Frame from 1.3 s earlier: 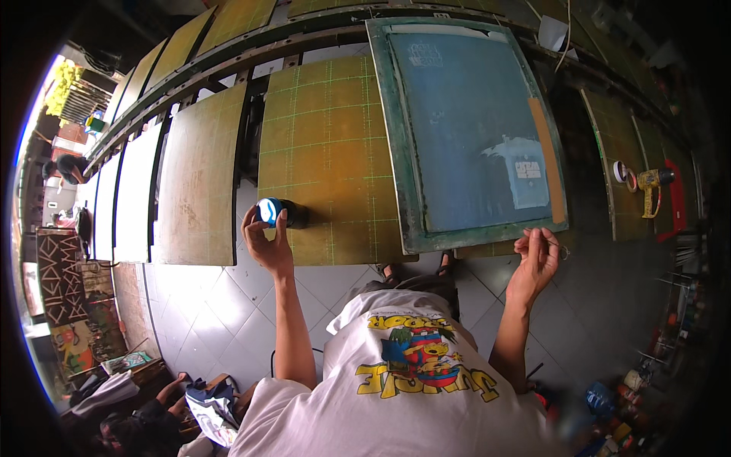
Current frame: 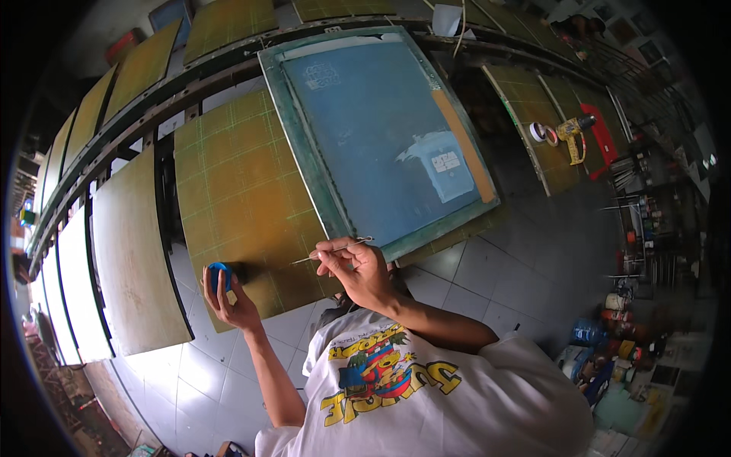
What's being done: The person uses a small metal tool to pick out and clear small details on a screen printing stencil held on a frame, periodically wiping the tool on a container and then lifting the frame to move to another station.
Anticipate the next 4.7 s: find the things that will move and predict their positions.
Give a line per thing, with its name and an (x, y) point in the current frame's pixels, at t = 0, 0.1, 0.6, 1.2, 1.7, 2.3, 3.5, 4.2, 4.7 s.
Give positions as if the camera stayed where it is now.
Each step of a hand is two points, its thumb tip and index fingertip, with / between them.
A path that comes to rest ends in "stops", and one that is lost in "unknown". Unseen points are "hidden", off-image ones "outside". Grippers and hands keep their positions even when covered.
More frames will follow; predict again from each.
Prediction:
screen printing frame with blue mesh: (377, 135) (377, 135) (377, 135) (377, 135) (377, 135) (377, 135) (389, 128) (530, 4) outside
thin metal tool: (331, 250) (330, 250) (325, 259) (394, 248) (451, 241) hidden (263, 261) stops
left hand: (229, 278)/(221, 270) (229, 278)/(222, 270) (230, 287)/(211, 276) (353, 266)/(354, 260) (321, 271)/(325, 275) (275, 313)/(277, 315) (300, 201)/(307, 233) outside (421, 89)/(263, 48)
right hand: (325, 257)/(320, 249) (324, 256)/(318, 249) (317, 262)/(308, 251) (385, 252)/(381, 242) (434, 245)/(428, 233) (275, 274)/(267, 260) (478, 142)/(472, 161) (592, 87)/(591, 65) (582, 60)/(591, 45)

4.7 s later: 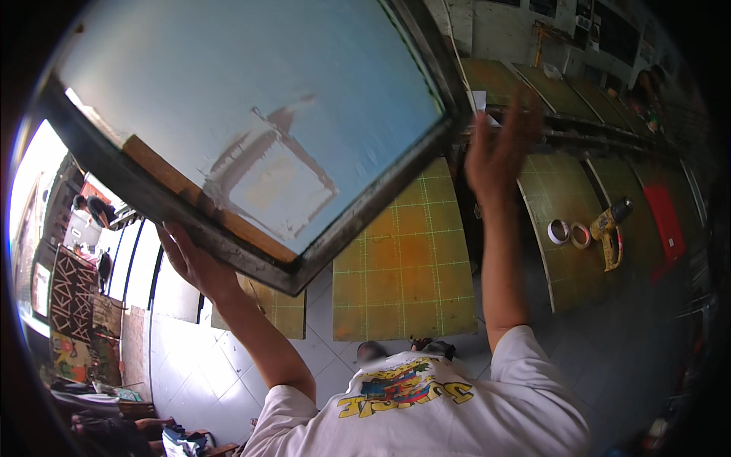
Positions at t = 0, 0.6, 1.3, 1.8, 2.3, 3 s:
screen printing frame with blue mesh: (257, 103) (345, 225) (342, 237) (366, 221) stops
left hand: (168, 226)/(165, 208) (256, 249)/(266, 248) (271, 247)/(272, 250) (303, 252)/(303, 244) (546, 423)/(555, 403) (640, 406)/(644, 393)
right hand: (468, 118)/(497, 87) (450, 244)/(457, 270) (431, 263)/(447, 269) (439, 292)/(456, 284) (563, 414)/(550, 400) (647, 397)/(635, 388)

